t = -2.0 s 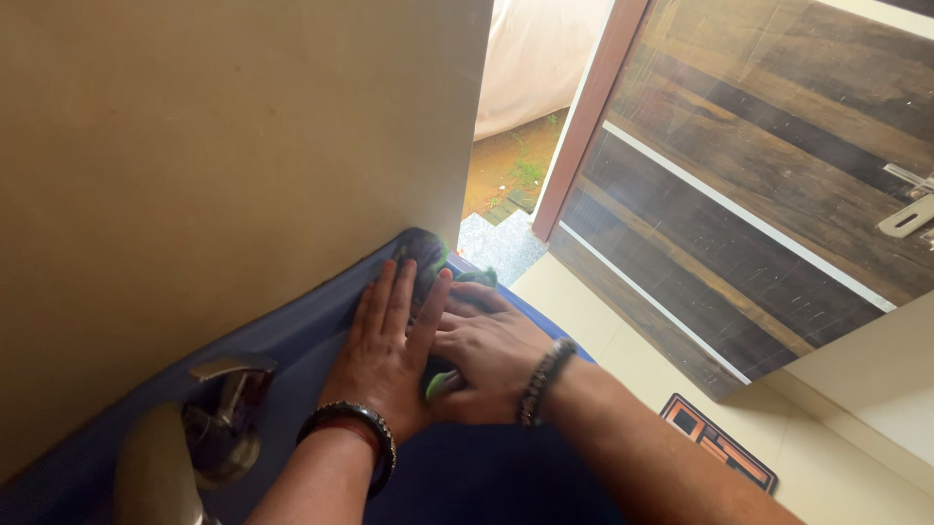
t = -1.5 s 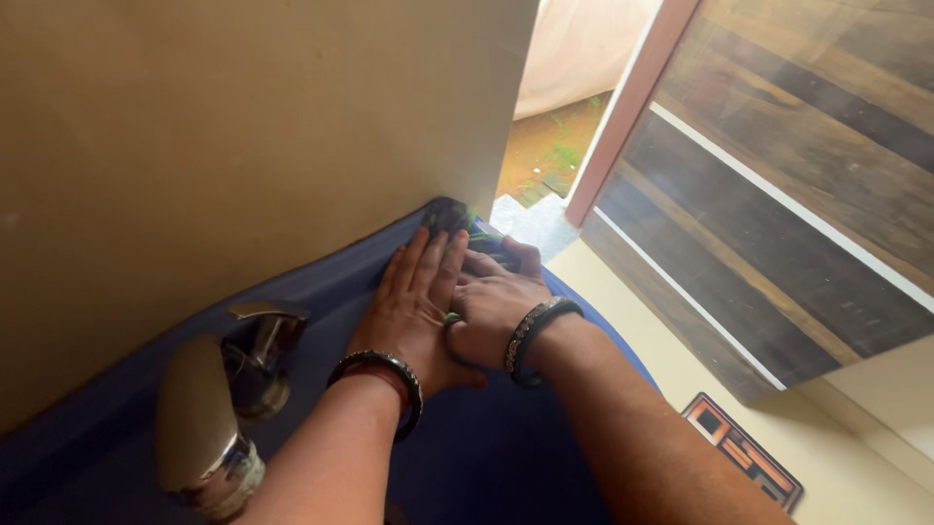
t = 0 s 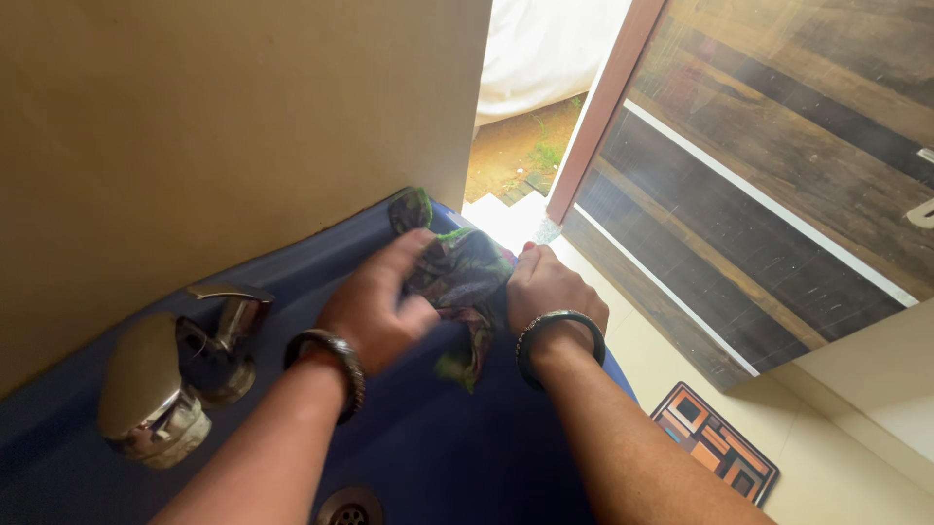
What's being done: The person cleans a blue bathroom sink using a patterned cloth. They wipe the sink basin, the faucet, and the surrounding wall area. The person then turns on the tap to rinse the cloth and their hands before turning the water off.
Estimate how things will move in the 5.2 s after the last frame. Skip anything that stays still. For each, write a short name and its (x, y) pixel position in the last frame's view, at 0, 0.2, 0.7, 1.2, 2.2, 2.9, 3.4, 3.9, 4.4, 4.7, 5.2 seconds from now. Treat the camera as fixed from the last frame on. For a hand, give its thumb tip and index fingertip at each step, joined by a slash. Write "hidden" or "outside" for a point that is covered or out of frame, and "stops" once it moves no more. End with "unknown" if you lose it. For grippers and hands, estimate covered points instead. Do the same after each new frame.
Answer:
patterned cloth with green trim: (457, 277) (451, 265) (455, 268) (451, 270) (426, 273) (381, 289) (407, 275) (410, 278) (396, 291) (390, 305) (300, 357)
left hand: (424, 300)/(426, 228) (460, 278)/(486, 241) (482, 209)/(471, 219) (459, 228)/(441, 187) (445, 254)/(428, 188) (392, 286)/(348, 229) (445, 255)/(425, 197) (441, 257)/(423, 198) (416, 278)/(396, 217) (405, 306)/(375, 251) (345, 364)/(343, 322)
right hand: (532, 246)/(533, 261) (531, 245)/(532, 263) (533, 244)/(531, 259) (538, 244)/(537, 261) (537, 249)/(536, 268) (461, 263)/(495, 226) (462, 263)/(494, 227) (460, 256)/(497, 229) (457, 262)/(490, 235) (453, 252)/(490, 228) (467, 254)/(479, 211)

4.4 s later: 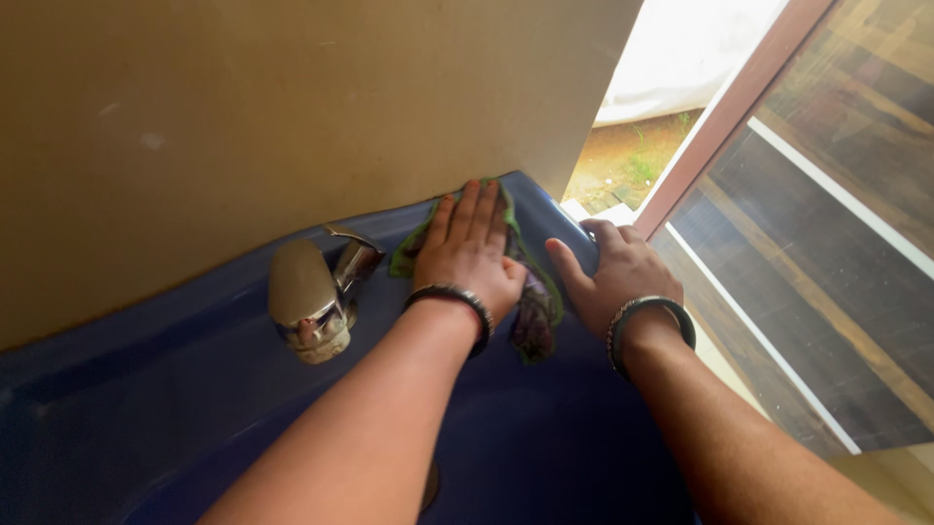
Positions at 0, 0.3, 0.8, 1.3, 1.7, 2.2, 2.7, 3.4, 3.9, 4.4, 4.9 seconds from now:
patterned cloth with green trim: (485, 265) (479, 277) (389, 308) (247, 392) (274, 372) (301, 379) (257, 416) (277, 408) (315, 388) (359, 355) (357, 366)
left hand: (507, 257)/(497, 195) (493, 280)/(473, 224) (428, 323)/(432, 284) (303, 377)/(300, 341) (340, 382)/(323, 327) (353, 358)/(345, 284) (268, 375)/(280, 304) (303, 390)/(312, 313) (340, 367)/(329, 300) (365, 343)/(367, 284) (351, 334)/(343, 252)
right hand: (552, 246)/(588, 227) (551, 236)/(589, 220) (561, 242)/(581, 201) (521, 290)/(547, 258) (500, 304)/(548, 275) (499, 297)/(548, 264) (510, 309)/(552, 281) (438, 321)/(446, 296) (440, 298)/(456, 293) (432, 305)/(450, 271) (440, 294)/(439, 283)

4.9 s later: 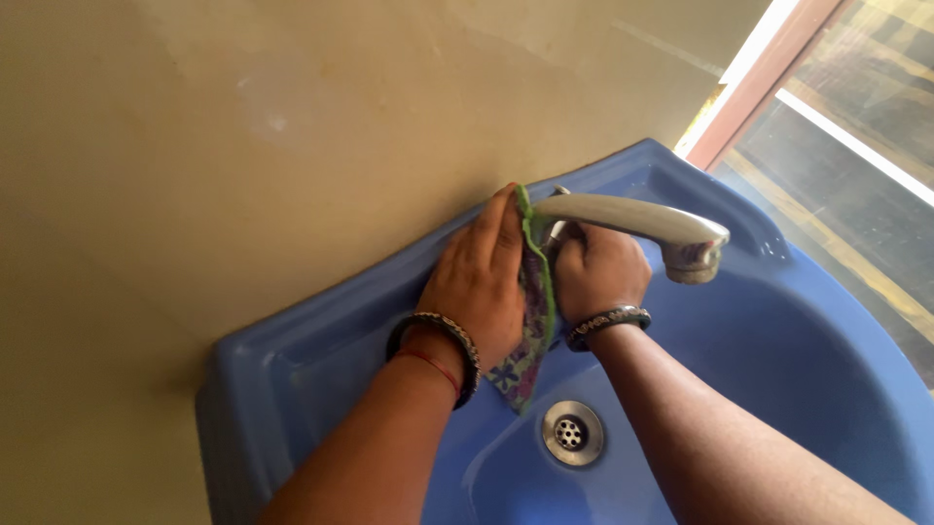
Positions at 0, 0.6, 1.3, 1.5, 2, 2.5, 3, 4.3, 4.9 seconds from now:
patterned cloth with green trim: (525, 303) (533, 299) (550, 263) (546, 272) (528, 302) (538, 297) (544, 297) (420, 364) (358, 418)
left hand: (509, 275)/(515, 192) (529, 262)/(511, 215) (554, 247)/(512, 183) (540, 256)/(503, 195) (518, 291)/(505, 230) (547, 258)/(505, 235) (533, 262)/(507, 241) (406, 357)/(436, 300) (333, 455)/(331, 414)
right hand: (573, 238)/(566, 228) (572, 232)/(572, 227) (569, 233)/(569, 219) (572, 233)/(572, 218) (578, 230)/(574, 219) (574, 230)/(575, 219) (577, 235)/(574, 226) (539, 278)/(561, 241) (381, 374)/(392, 345)

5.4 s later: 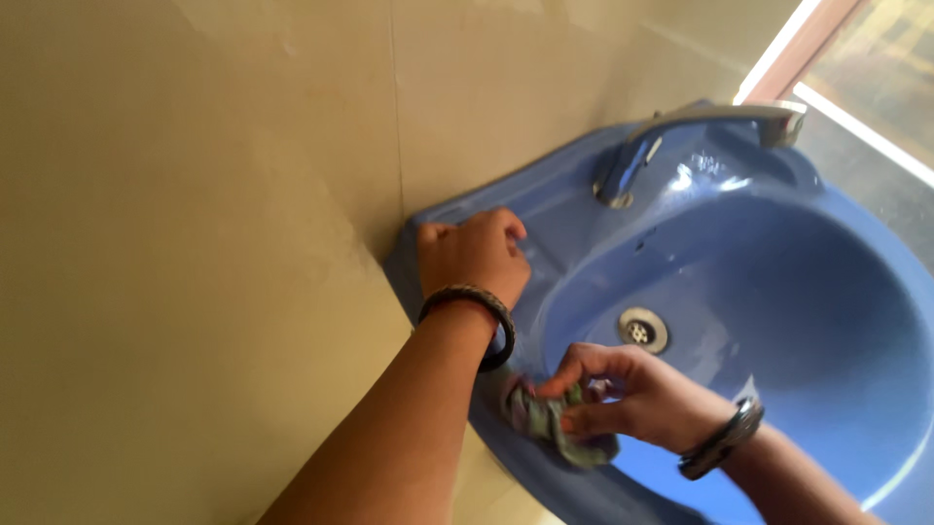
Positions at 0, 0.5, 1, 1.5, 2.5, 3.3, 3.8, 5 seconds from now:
patterned cloth with green trim: (558, 420) (561, 416) (636, 329) (558, 390) (552, 366) (619, 247) (604, 245) (585, 211)
left hand: (506, 237)/(517, 231) (502, 244)/(519, 253) (513, 235)/(519, 245) (511, 231)/(514, 238) (507, 219)/(507, 231) (511, 216)/(516, 228) (484, 227)/(518, 205) (472, 205)/(505, 187)
right hand: (565, 426)/(543, 401) (576, 409)/(552, 392) (641, 317)/(670, 316) (572, 369)/(550, 350) (563, 312)/(546, 322) (618, 228)/(620, 210) (621, 213)/(617, 185) (556, 224)/(601, 176)

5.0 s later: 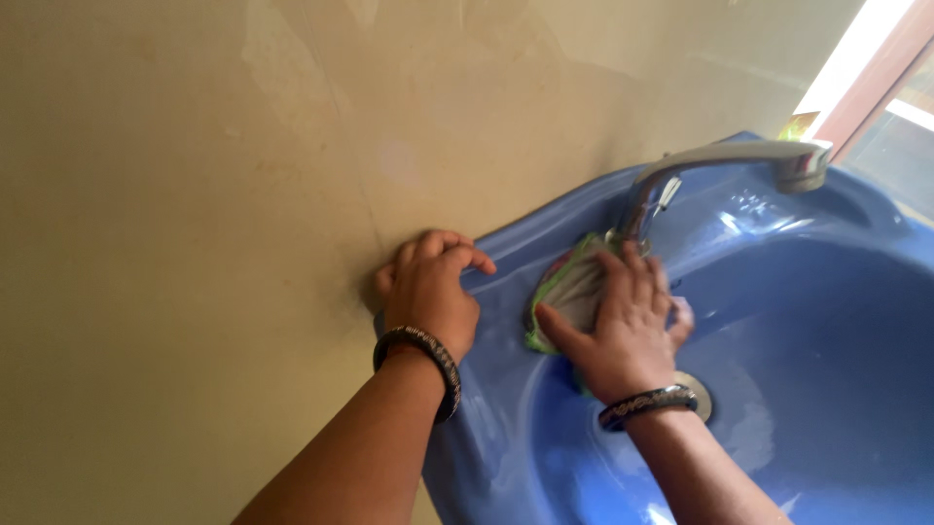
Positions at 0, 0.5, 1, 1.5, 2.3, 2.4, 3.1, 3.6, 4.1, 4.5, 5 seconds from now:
patterned cloth with green trim: (578, 296) (535, 350) (580, 314) (523, 324) (544, 446) (539, 428) (480, 345) (402, 377) (452, 397) (482, 421) (448, 308)
left hand: (455, 298)/(488, 277) (466, 292)/(485, 283) (453, 299)/(488, 288) (456, 298)/(477, 254) (449, 269)/(462, 245) (449, 273)/(461, 247) (479, 326)/(460, 305) (347, 370)/(346, 344) (484, 411)/(417, 370) (524, 444)/(435, 388) (448, 312)/(381, 310)
right hand: (546, 312)/(592, 257) (484, 363)/(471, 332) (561, 306)/(605, 251) (523, 341)/(549, 278) (527, 442)/(519, 427) (513, 387)/(507, 371) (489, 363)/(474, 297) (465, 371)/(463, 338) (485, 326)/(485, 343) (500, 332)/(496, 357) (500, 333)/(492, 334)

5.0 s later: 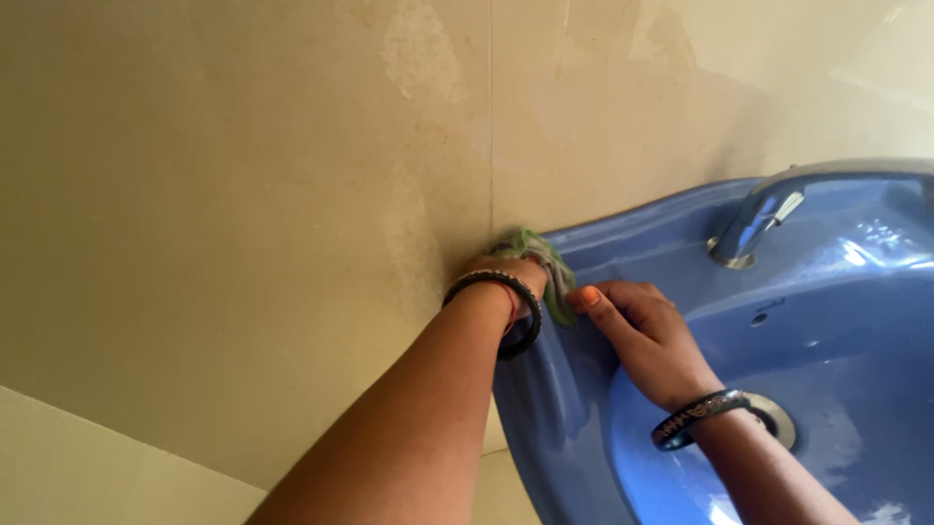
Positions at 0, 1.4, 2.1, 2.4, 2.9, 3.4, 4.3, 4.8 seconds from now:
patterned cloth with green trim: (537, 270) (558, 380) (561, 432) (533, 372) (512, 295) (548, 308) (605, 286) (662, 274)
left hand: (538, 271)/(475, 255) (594, 415)/(514, 343) (573, 463)/(496, 374) (571, 398)/(506, 327) (523, 304)/(548, 259) (533, 256)/(536, 173) (551, 235)/(559, 209) (534, 232)/(568, 189)
right hand: (590, 297)/(577, 300) (579, 299)/(566, 317) (575, 319)/(568, 334) (573, 303)/(561, 324) (590, 285)/(575, 282) (593, 274)/(583, 243) (544, 321)/(538, 293) (587, 297)/(586, 271)

